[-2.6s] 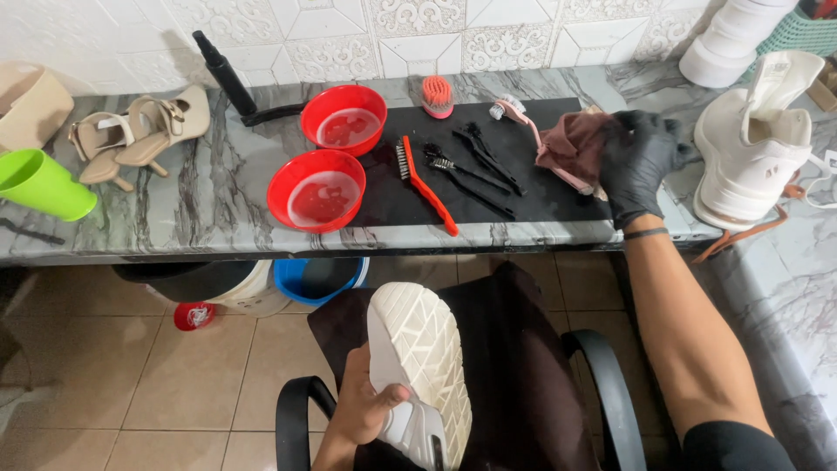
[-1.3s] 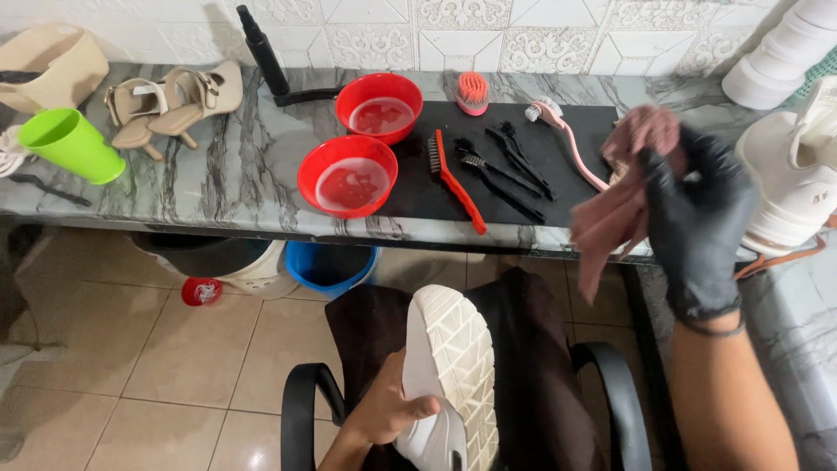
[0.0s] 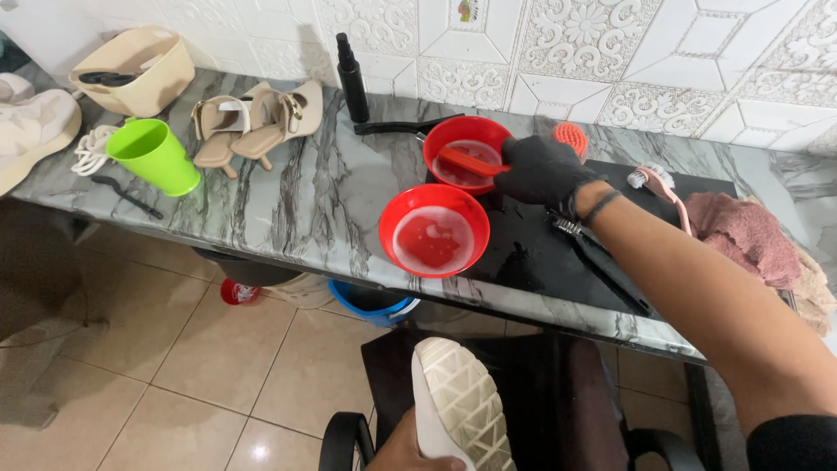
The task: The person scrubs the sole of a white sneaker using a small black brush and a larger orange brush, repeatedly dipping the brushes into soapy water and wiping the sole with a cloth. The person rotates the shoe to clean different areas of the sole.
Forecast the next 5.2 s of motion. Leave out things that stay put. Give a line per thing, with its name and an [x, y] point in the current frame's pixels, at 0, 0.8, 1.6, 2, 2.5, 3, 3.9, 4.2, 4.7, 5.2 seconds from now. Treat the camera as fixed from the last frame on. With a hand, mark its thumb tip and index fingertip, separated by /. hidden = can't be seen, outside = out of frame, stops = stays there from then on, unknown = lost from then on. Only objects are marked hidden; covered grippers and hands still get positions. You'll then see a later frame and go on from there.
white sneaker: [463, 419] outside outside outside outside outside outside outside outside outside
long orange brush: [497, 169] [542, 275] [717, 416] outside [709, 455] [703, 434] [704, 412] [733, 414] [674, 448] outside
left hand: [465, 453]/[458, 380] outside/[463, 400] outside/[511, 395] outside/[511, 397] outside/[524, 399] outside/[523, 407] outside/[531, 427] outside/[537, 441] outside outside
right hand: [500, 177]/[510, 166] [537, 268]/[530, 235] [614, 349]/[643, 353] [597, 410]/[625, 412] [611, 381]/[636, 385] [606, 381]/[628, 382] [598, 364]/[614, 360] [617, 357]/[638, 353] [584, 383]/[614, 382] [567, 425]/[598, 422]

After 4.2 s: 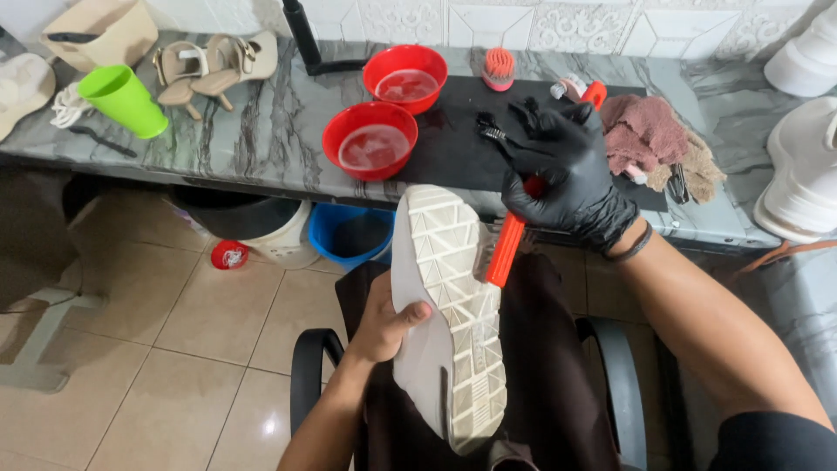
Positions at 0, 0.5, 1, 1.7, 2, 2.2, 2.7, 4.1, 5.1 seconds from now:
white sneaker: [449, 317] [446, 335] [440, 325] [450, 338] [447, 331] [445, 333] [440, 330] [437, 334] [429, 318]
long orange brush: [539, 184] [511, 229] [496, 246] [501, 191] [500, 201] [494, 224] [492, 251] [479, 236] [505, 278]
left hand: [433, 305]/[444, 281] [446, 301]/[437, 303] [453, 298]/[437, 304] [461, 301]/[442, 308] [451, 295]/[435, 303] [447, 295]/[433, 301] [441, 297]/[430, 303] [453, 292]/[434, 306] [423, 324]/[397, 308]
right hand: [498, 200]/[520, 201] [476, 227]/[505, 230] [455, 250]/[485, 253] [452, 226]/[483, 224] [454, 226]/[485, 224] [448, 246]/[479, 240] [449, 254]/[478, 250] [438, 249]/[467, 244] [500, 266]/[495, 262]

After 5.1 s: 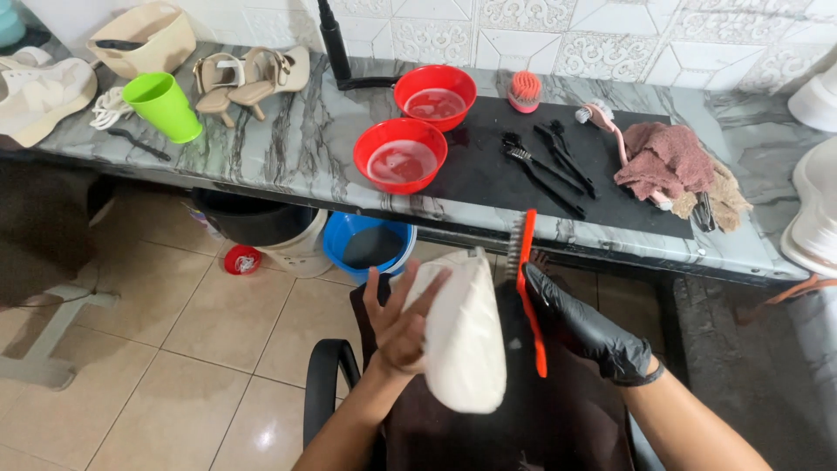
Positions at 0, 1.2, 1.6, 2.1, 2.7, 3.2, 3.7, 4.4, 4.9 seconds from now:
white sneaker: [460, 330] [390, 252] [387, 298] [411, 332] [446, 365] [483, 369] [487, 368] [486, 388] [485, 373]
long orange brush: [527, 293] [473, 168] [468, 103] [449, 135] [535, 172] [505, 301] [527, 227] [487, 294] [512, 253]
left hand: [452, 335]/[431, 318] [374, 252]/[368, 236] [341, 271]/[348, 257] [375, 267]/[389, 271] [390, 274]/[443, 277] [440, 270]/[477, 270] [442, 280]/[475, 284] stops
right hand: [524, 281]/[516, 277] [460, 173]/[454, 140] [468, 108]/[473, 98] [450, 145]/[449, 125] [536, 183]/[522, 170] [467, 304]/[501, 296] [483, 261]/[504, 257] [458, 297]/[481, 294] [477, 279]/[498, 277]

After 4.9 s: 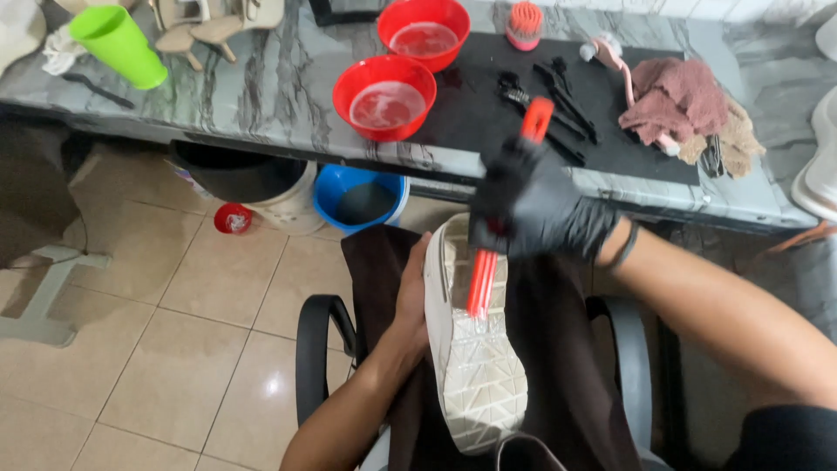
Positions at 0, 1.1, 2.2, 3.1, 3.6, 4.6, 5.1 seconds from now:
white sneaker: [473, 334] [468, 344] [465, 335] [471, 347] [471, 353] [463, 341] [443, 316]
long orange brush: [502, 209] [495, 288] [535, 213] [538, 198] [509, 233] [579, 165] [483, 30]
left hand: [429, 240]/[460, 248] [429, 245]/[458, 255] [424, 242]/[450, 251] [431, 243]/[451, 267] [432, 249]/[455, 265] [415, 246]/[451, 250] [395, 241]/[443, 241]
right hand: [465, 237]/[487, 235] [464, 276]/[485, 273] [494, 243]/[514, 242] [496, 219]/[522, 219] [460, 280]/[487, 272] [549, 143]/[563, 164] [487, 43]/[479, 26]

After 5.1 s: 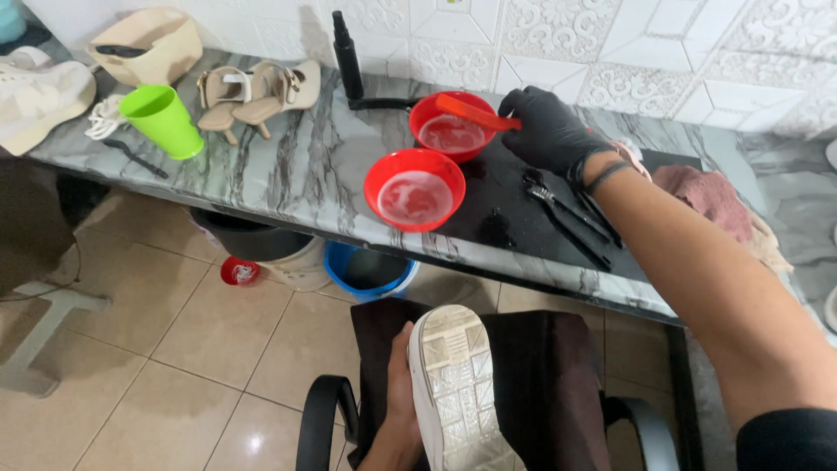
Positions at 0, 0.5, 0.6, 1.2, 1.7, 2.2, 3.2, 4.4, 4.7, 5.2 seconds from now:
white sneaker: [459, 412] [441, 389] [444, 392] [467, 425] [500, 453] [502, 444] [495, 454] [496, 454] [500, 448] [493, 459]
long orange brush: [507, 123] [483, 126] [472, 144] [533, 215] [547, 316] [568, 263] [520, 348] [527, 335] [514, 318] [542, 344]
left hand: [412, 326]/[461, 327] [398, 323]/[442, 319] [399, 323]/[443, 319] [419, 329]/[463, 330] [467, 321]/[489, 352] [471, 324]/[482, 356] [464, 328]/[476, 366] [468, 320]/[476, 360] [468, 327]/[478, 365] [459, 326]/[474, 363]
right hand: [511, 135]/[504, 119] [490, 135]/[477, 127] [481, 157]/[470, 140] [546, 223]/[516, 195] [512, 323]/[537, 316] [516, 297]/[543, 290] [480, 336]/[515, 337] [492, 330]/[518, 329] [480, 322]/[506, 319] [509, 334]/[534, 334]

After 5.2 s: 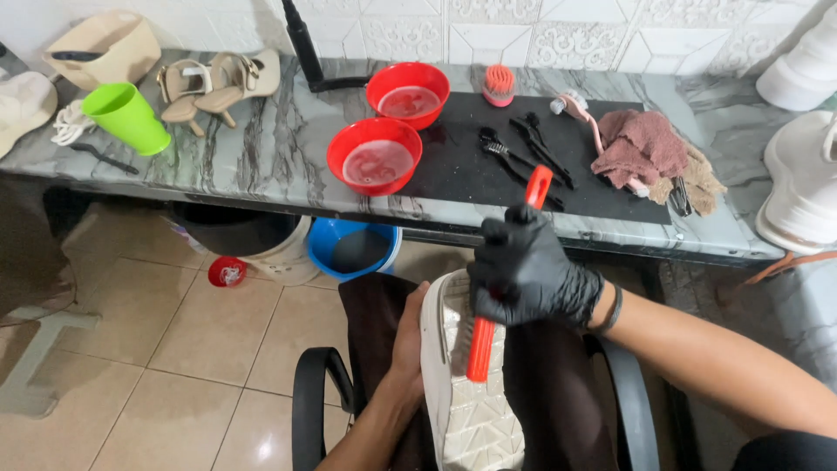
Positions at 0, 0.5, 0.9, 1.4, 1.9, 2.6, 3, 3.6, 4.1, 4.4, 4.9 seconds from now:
white sneaker: [468, 382] [466, 378] [459, 372] [453, 368] [456, 367] [452, 378] [451, 368] [444, 364] [404, 333] [414, 340] [425, 356]
long orange brush: [505, 275] [531, 258] [521, 316] [551, 277] [516, 320] [528, 325] [541, 285] [478, 108] [444, 96] [419, 153] [502, 219]
left hand: [428, 270]/[443, 299] [417, 283]/[448, 288] [409, 295]/[439, 291] [400, 299]/[427, 291] [410, 283]/[432, 284] [396, 295]/[431, 291] [385, 299]/[426, 288] [382, 301]/[422, 296] [352, 291]/[394, 280] [358, 296]/[399, 284] [363, 291]/[392, 286]
right hand: [473, 269]/[498, 268] [516, 242]/[532, 257] [519, 281]/[523, 310] [536, 262]/[543, 291] [515, 280]/[508, 309] [525, 290]/[529, 323] [531, 270]/[533, 292] [483, 121]/[472, 106] [457, 96]/[438, 96] [434, 151]/[413, 139] [505, 231]/[488, 210]

